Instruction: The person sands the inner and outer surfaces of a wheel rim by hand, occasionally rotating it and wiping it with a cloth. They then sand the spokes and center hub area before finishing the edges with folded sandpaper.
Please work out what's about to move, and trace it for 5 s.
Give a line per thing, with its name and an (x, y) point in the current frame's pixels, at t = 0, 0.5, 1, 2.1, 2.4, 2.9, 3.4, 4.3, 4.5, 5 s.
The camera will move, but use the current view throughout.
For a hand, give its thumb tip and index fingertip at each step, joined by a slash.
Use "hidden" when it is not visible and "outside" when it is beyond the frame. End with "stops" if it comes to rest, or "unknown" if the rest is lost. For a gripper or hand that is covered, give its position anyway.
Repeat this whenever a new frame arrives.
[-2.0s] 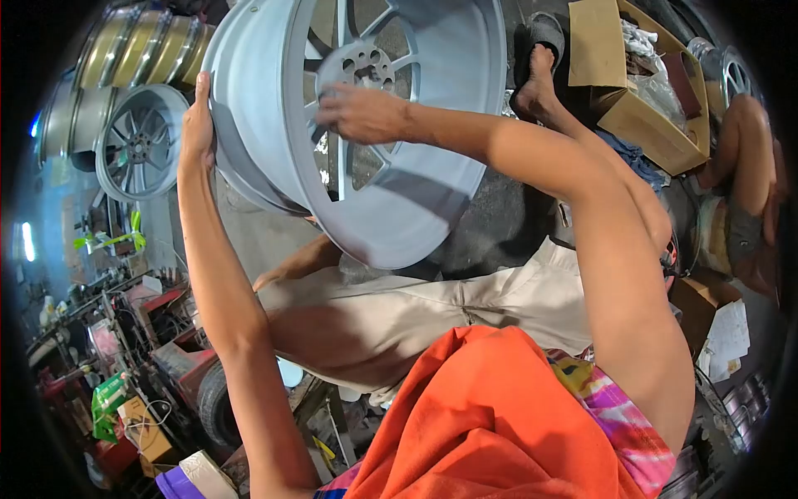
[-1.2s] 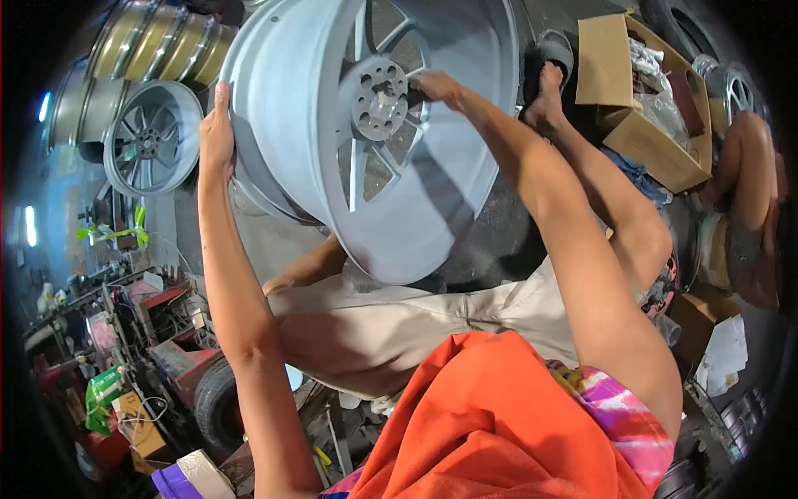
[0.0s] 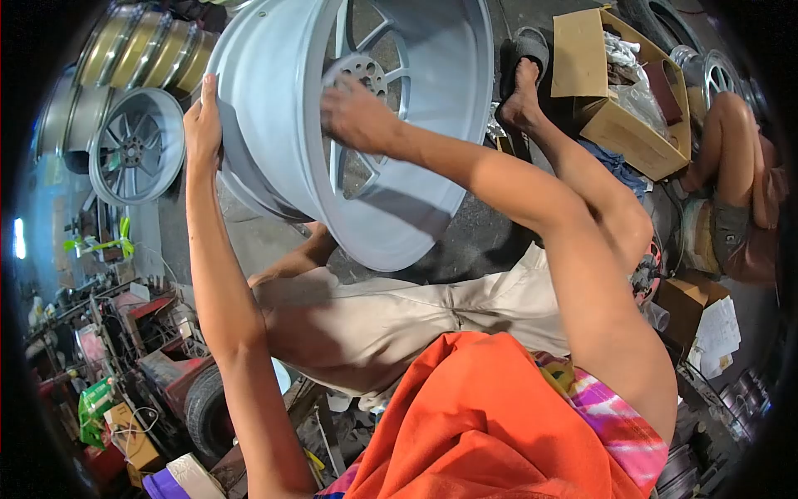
grey primed wheel rim: (347, 110) (376, 95) (391, 74) (356, 125) (343, 130) (342, 136) (346, 132) stops
small folded sandpaper piece: (328, 110) (454, 194) (459, 196) (456, 140) (367, 59) (315, 92) (342, 71) (318, 135) (328, 83) (311, 130)
left hand: (210, 77)/(229, 98) (256, 21)/(255, 53) (265, 75)/(269, 77) (210, 89)/(223, 116) (202, 89)/(212, 118) (203, 85)/(214, 107) stops
right hand: (325, 123)/(330, 117) (466, 201)/(458, 193) (459, 220)/(461, 200) (451, 150)/(434, 124) (361, 67)/(360, 56) (318, 112)/(318, 101) (340, 67)/(341, 73) (361, 154)/(361, 151) (335, 98)/(336, 94) (325, 137)/(316, 131)

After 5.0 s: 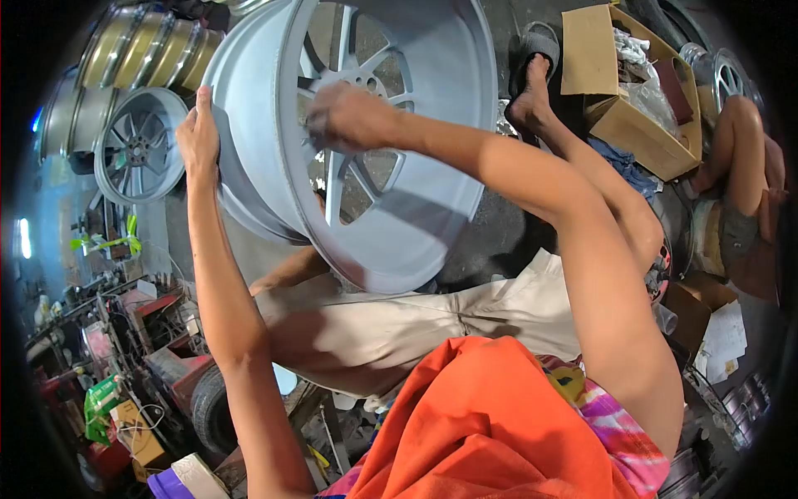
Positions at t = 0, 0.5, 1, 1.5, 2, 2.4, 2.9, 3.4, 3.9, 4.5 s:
grey primed wheel rim: (349, 125) (348, 133) (352, 129) (352, 131) (364, 122) (393, 112) (387, 90) (390, 91) (388, 98) (374, 104)
small folded sandpaper piece: (314, 130) (370, 60) (334, 143) (389, 78) (422, 106) (451, 133) (488, 171) (499, 175) (495, 169) (471, 208)
left hand: (205, 84)/(214, 109) (203, 92)/(212, 114) (204, 84)/(217, 110) (205, 83)/(213, 104) (220, 68)/(222, 89) (282, 18)/(259, 44) (559, 405)/(582, 376) (556, 431)/(558, 416) (584, 432)/(577, 419) (338, 271)/(323, 270)
right hand: (329, 136)/(319, 130) (363, 69)/(360, 70) (368, 169)/(368, 165) (390, 75)/(381, 74) (381, 183)/(382, 181) (486, 209)/(470, 196) (502, 186)/(487, 176) (511, 190)/(498, 178) (509, 184)/(495, 175) (484, 221)/(481, 213)

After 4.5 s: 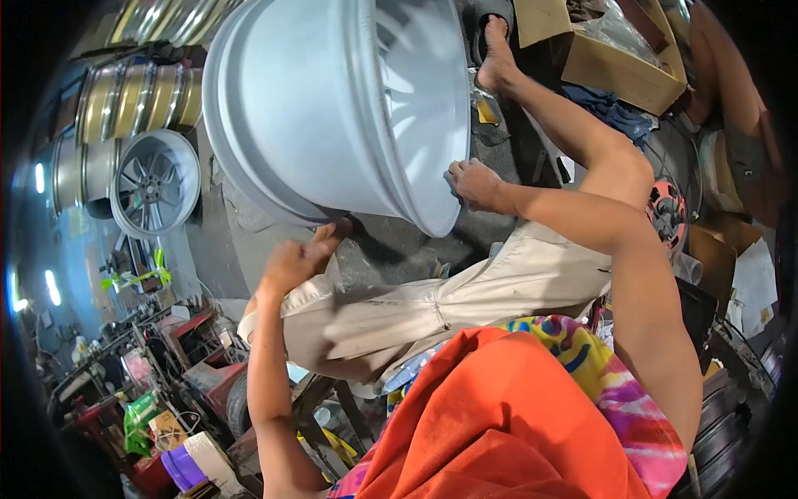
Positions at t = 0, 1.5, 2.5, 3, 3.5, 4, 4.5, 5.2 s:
grey primed wheel rim: (337, 102) (320, 122) stops
small folded sandpaper piece: (451, 178) (325, 68) (330, 60) (308, 136) (293, 126) (287, 125) (298, 132) (371, 75)
left hand: (323, 256)/(312, 258) (189, 120)/(208, 127) (190, 120)/(207, 124) (189, 115)/(206, 121) (189, 118)/(206, 122) (188, 120)/(206, 125) (188, 115)/(207, 119) (187, 123)/(206, 127)
right hand: (467, 189)/(462, 181) (322, 70)/(315, 62) (325, 58)/(322, 54) (339, 149)/(339, 149) (322, 143)/(321, 140) (300, 127)/(296, 124) (330, 144)/(329, 143) (362, 69)/(365, 75)

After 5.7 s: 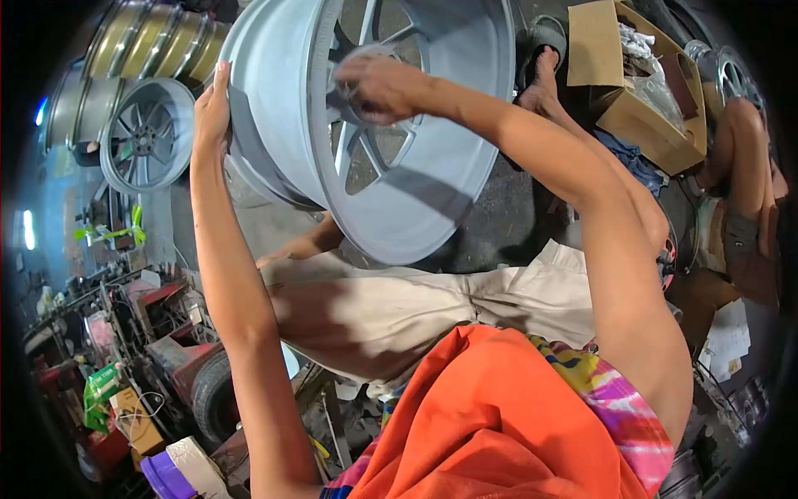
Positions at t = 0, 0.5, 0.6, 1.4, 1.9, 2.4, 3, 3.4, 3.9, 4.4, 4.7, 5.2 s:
grey primed wheel rim: (367, 102) (366, 104) (366, 106) (365, 106) (364, 109) (365, 112) (365, 125) (360, 129) (356, 140) (356, 141) stops
small folded sandpaper piece: (344, 87) (358, 61) (343, 69) (339, 68) (411, 61) (394, 136) (392, 206) (389, 205) (416, 139) (408, 151) (387, 173) (390, 190)
left hand: (224, 64)/(237, 75) (224, 64)/(241, 76) (222, 65)/(239, 76) (225, 62)/(237, 72) (224, 66)/(236, 73) (224, 64)/(232, 73) (224, 72)/(242, 85) (214, 85)/(238, 87) (216, 90)/(225, 96) (205, 92)/(221, 92) (205, 90)/(219, 93) (203, 103)/(205, 98)
right hand: (367, 112)/(367, 100) (360, 58)/(359, 49) (353, 87)/(352, 84) (358, 82)/(340, 76) (403, 61)/(402, 68) (391, 127)/(387, 136) (394, 214)/(389, 211) (396, 218)/(385, 211) (422, 150)/(421, 143) (408, 162)/(409, 158) (390, 184)/(389, 179) (392, 201)/(389, 195)

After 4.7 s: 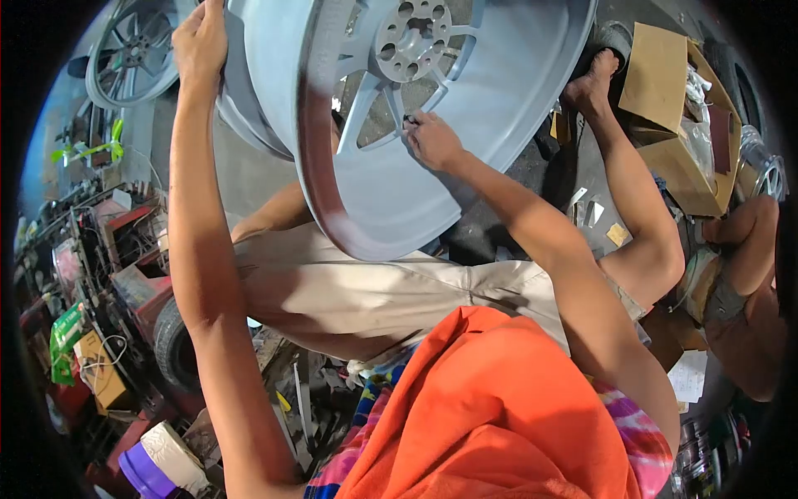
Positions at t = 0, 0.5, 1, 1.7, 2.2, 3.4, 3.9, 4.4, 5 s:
grey primed wheel rim: (397, 85) (395, 87) (398, 88) (397, 63) (396, 54) outside outside outside (440, 2)
small folded sandpaper piece: (409, 124) (410, 145) (347, 158) hidden hidden outside outside outside outside
left hand: outside (208, 5)/(212, 1) (209, 4)/(221, 1) outside/(230, 1) (210, 5)/(240, 3) outside outside outside unknown
right hand: (410, 137)/(409, 130) (410, 158)/(407, 149) (352, 167)/(344, 163) (299, 36)/(297, 52) (305, 98)/(308, 105) outside outside outside outside

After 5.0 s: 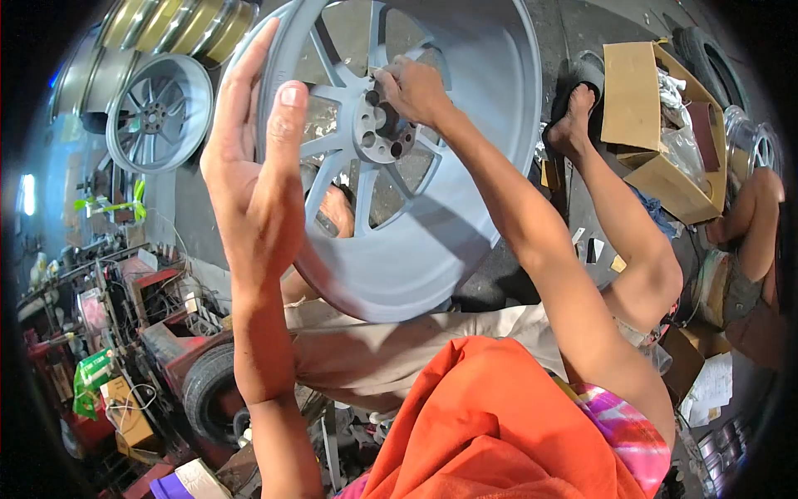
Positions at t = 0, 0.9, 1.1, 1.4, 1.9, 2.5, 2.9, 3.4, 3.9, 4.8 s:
grey primed wheel rim: (387, 140) (367, 144) (369, 151) (391, 140) (377, 138) (385, 151) (391, 156) (385, 161) (384, 159) (385, 171)
small folded sandpaper piece: (379, 85) (340, 100) (331, 43) (328, 100) (291, 93) (263, 155) (267, 152) (318, 203) (313, 216) (369, 209)
left hand: (296, 84)/(276, 28) (284, 92)/(258, 43) (292, 95)/(267, 38) (251, 66)/(257, 28) (234, 58)/(240, 29) (239, 58)/(250, 24) (252, 43)/(255, 18) (236, 69)/(239, 38) (227, 73)/(226, 45) (251, 67)/(248, 32)
right hand: (380, 75)/(388, 80) (336, 109)/(339, 98) (317, 66)/(324, 64) (331, 117)/(321, 95) (301, 117)/(292, 103) (286, 190)/(267, 177) (295, 188)/(271, 170) (339, 231)/(318, 217) (334, 228)/(307, 226) (376, 225)/(360, 214)

